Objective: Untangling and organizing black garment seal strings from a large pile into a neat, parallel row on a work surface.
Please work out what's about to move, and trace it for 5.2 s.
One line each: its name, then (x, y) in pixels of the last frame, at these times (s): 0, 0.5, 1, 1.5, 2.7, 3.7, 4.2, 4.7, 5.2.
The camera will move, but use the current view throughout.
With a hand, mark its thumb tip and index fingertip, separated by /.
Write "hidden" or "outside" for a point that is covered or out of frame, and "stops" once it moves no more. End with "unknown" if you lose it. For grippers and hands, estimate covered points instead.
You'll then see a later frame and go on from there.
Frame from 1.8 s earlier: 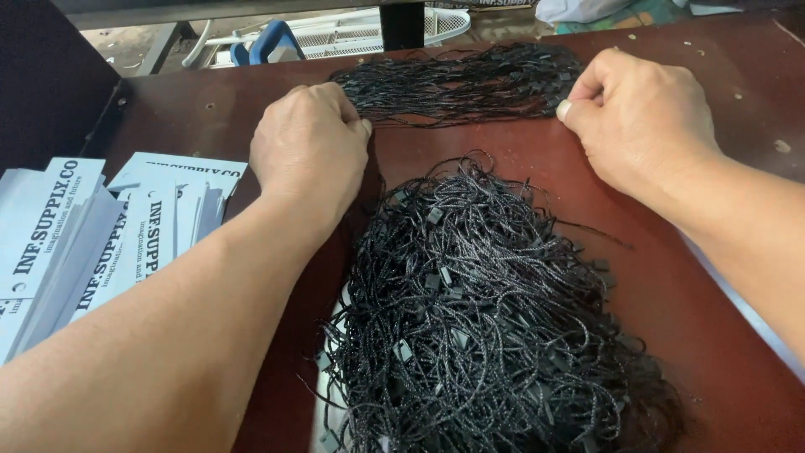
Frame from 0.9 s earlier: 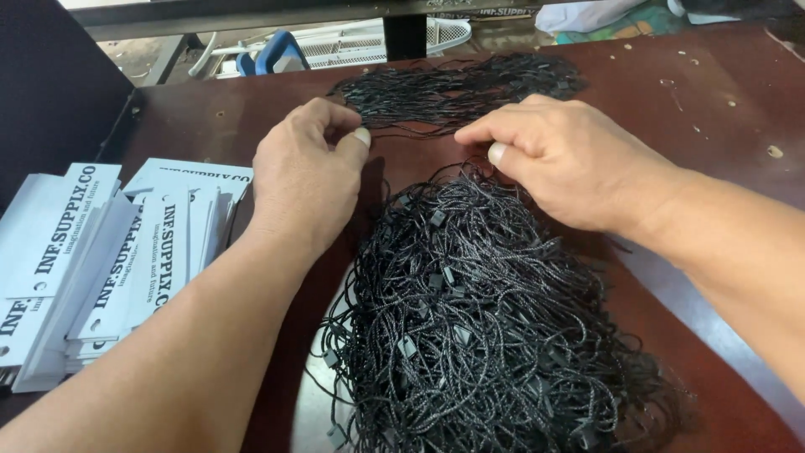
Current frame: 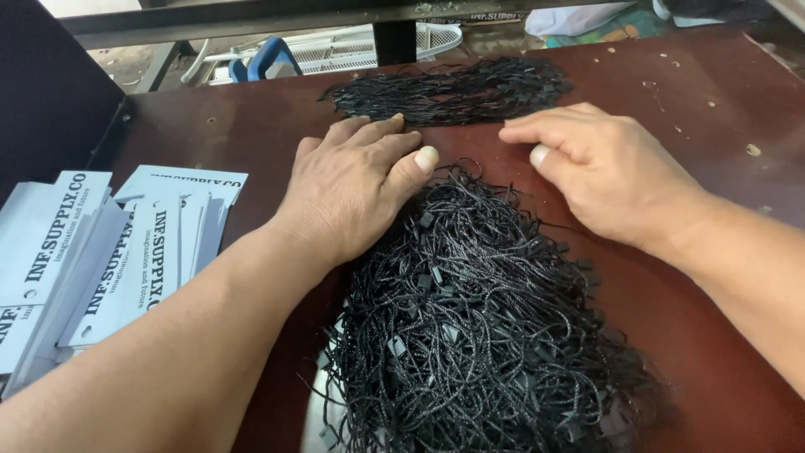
black seal string: hidden hidden (549, 224) (533, 178) (461, 148) (453, 141) (454, 133) stops
left hand: (429, 154)/(420, 137) (375, 126)/(341, 184) (378, 128)/(354, 186) (580, 123)/(570, 113) (348, 151)/(353, 161) (358, 139)/(356, 149) (359, 138)/(358, 145) (358, 133)/(353, 139) (342, 122)/(343, 133)
right hand: (541, 153)/(504, 135) (547, 230)/(532, 216) (565, 202)/(567, 208) (541, 82)/(541, 80) (575, 144)/(570, 151) (554, 130)/(547, 145) (560, 116)/(557, 131) (561, 116)/(564, 125) (556, 179)/(543, 181)

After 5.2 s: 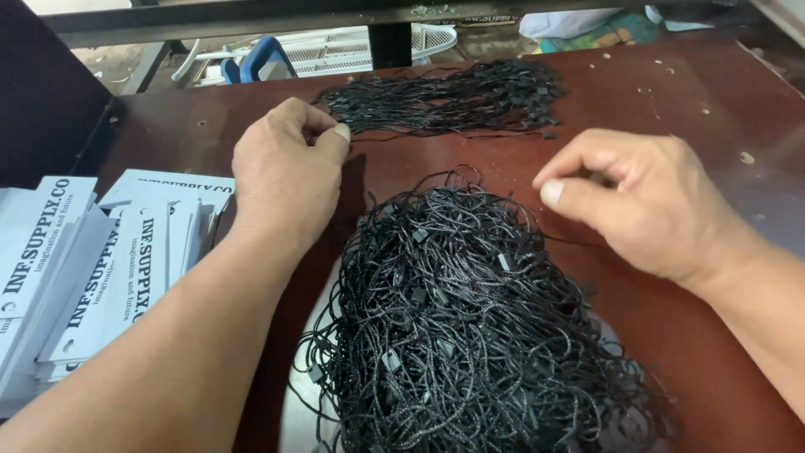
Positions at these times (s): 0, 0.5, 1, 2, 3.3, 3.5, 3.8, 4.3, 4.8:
black seal string: hidden (529, 243) (516, 142) (481, 157) (453, 149) (449, 152) (443, 154) (451, 144) (452, 136)
left hand: (336, 129)/(337, 140) (336, 132)/(339, 146) (506, 119)/(502, 112) (433, 181)/(432, 178) (352, 149)/(340, 161) (345, 147)/(341, 150) (377, 174)/(368, 164) (415, 192)/(396, 158) (420, 191)/(393, 149)
right hand: (553, 189)/(540, 191) (539, 244)/(529, 240) (548, 155)/(541, 138) (597, 143)/(583, 139) (568, 134)/(563, 140) (592, 128)/(573, 127) (554, 164)/(515, 162) (542, 162)/(522, 139) (535, 160)/(531, 123)

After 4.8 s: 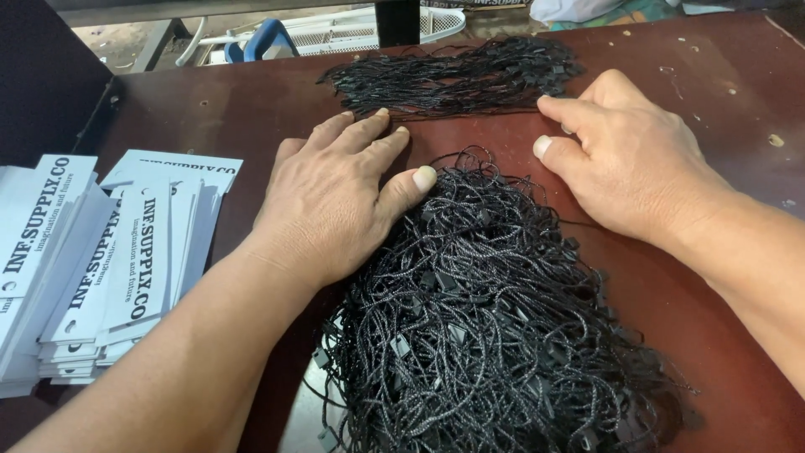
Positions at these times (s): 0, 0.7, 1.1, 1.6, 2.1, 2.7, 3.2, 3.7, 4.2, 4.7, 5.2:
black seal string: hidden (525, 187) (528, 198) (530, 177) (544, 183) (535, 168) (492, 87) (473, 148) (462, 137) (468, 134) (460, 116)
left hand: (429, 171)/(401, 128) (413, 180)/(405, 167) (409, 180)/(407, 167) (408, 183)/(403, 166) (408, 177)/(400, 163) (566, 119)/(561, 111) (424, 90)/(447, 94) (348, 145)/(356, 156) (350, 135)/(350, 145) (358, 124)/(345, 110) (388, 133)/(354, 120)
right hand: (550, 140)/(546, 102) (539, 184)/(537, 190) (546, 208)/(541, 204) (568, 179)/(552, 181) (570, 174)/(569, 179) (547, 67)/(536, 65) (623, 77)/(602, 75) (593, 138)/(592, 135) (582, 121)/(573, 133) (596, 115)/(576, 121) (570, 132)/(561, 112)

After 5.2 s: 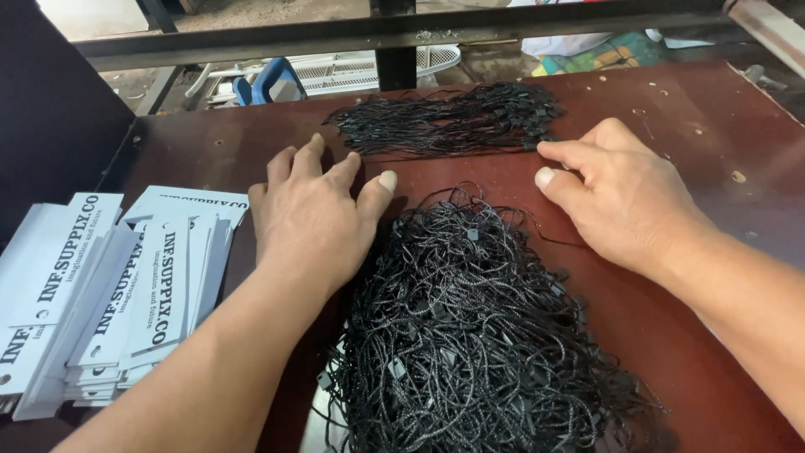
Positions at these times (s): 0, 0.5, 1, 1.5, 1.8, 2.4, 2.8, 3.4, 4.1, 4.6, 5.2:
black seal string: hidden hidden hidden (524, 235) (527, 237) (549, 230) (556, 224) (530, 209) (523, 216) (530, 198) (512, 154)
left hand: (385, 172)/(354, 158) (402, 168)/(352, 138) (363, 160)/(333, 133) (392, 182)/(376, 206) (390, 186)/(374, 208) (389, 184)/(374, 207) (390, 183)/(381, 202) (463, 187)/(469, 184) (481, 205)/(495, 210) (503, 183)/(491, 163) (489, 122)/(494, 143)
right hand: (549, 170)/(542, 150) (531, 160)/(535, 136) (534, 225)/(528, 225) (533, 233)/(542, 240) (539, 237)/(541, 239) (566, 207)/(561, 211) (579, 195)/(559, 192) (557, 190)/(528, 183) (531, 189)/(527, 177) (531, 146)/(514, 142) (583, 136)/(573, 137)

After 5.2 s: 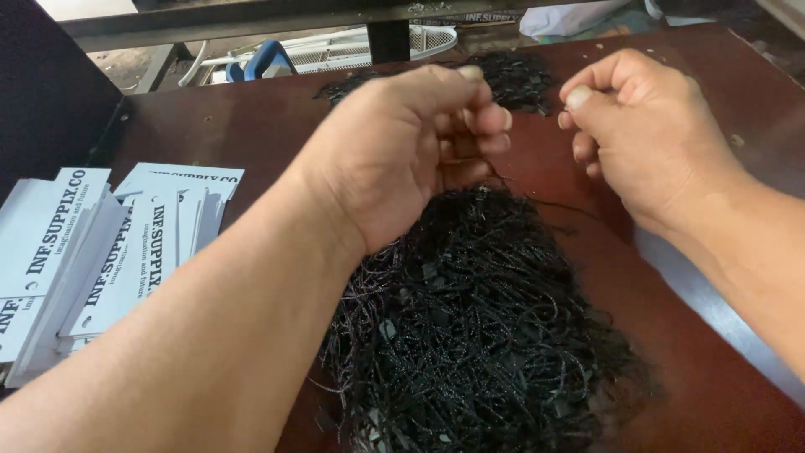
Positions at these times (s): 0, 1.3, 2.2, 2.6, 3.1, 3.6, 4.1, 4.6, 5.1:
black seal string: (503, 116) (457, 150) (452, 150) (460, 150) (455, 148) (466, 143) (450, 118) stops
left hand: (478, 77)/(483, 99) (382, 162)/(380, 168) (388, 155)/(371, 149) (383, 150)/(364, 151) (381, 154)/(363, 155) (425, 181)/(384, 137) (424, 156)/(366, 117) (376, 126)/(349, 101) (373, 140)/(361, 132)
right hand: (576, 99)/(567, 100) (558, 164)/(530, 150) (549, 160)/(538, 143) (553, 154)/(546, 136) (561, 155)/(544, 134) (553, 156)/(544, 121) (525, 138)/(532, 102) (556, 147)/(533, 121) (552, 226)/(530, 218)

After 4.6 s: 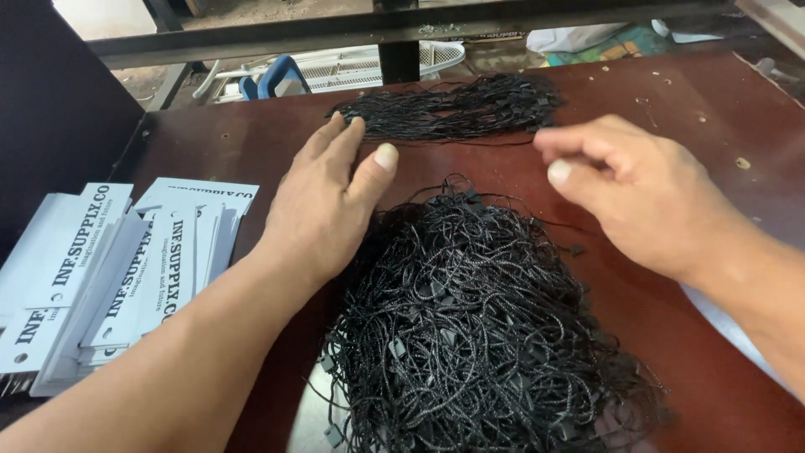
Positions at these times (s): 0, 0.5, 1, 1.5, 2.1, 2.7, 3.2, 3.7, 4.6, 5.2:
black seal string: hidden (541, 235) (566, 226) (564, 222) (527, 166) (527, 135) (474, 148) (463, 159) (457, 143) (451, 141)
left hand: (386, 148)/(360, 121) (383, 162)/(371, 151) (392, 168)/(377, 165) (431, 156)/(416, 134) (513, 174)/(500, 194) (479, 154)/(452, 174) (372, 167)/(367, 185) (349, 185)/(346, 177) (432, 171)/(375, 146) (382, 198)/(371, 183)
right hand: (560, 170)/(538, 144) (556, 247)/(535, 238) (584, 204)/(575, 211) (570, 186)/(583, 185) (575, 134)/(589, 120) (644, 96)/(645, 95) (594, 132)/(595, 125) (567, 145)/(571, 147) (539, 161)/(543, 133) (562, 174)/(548, 153)

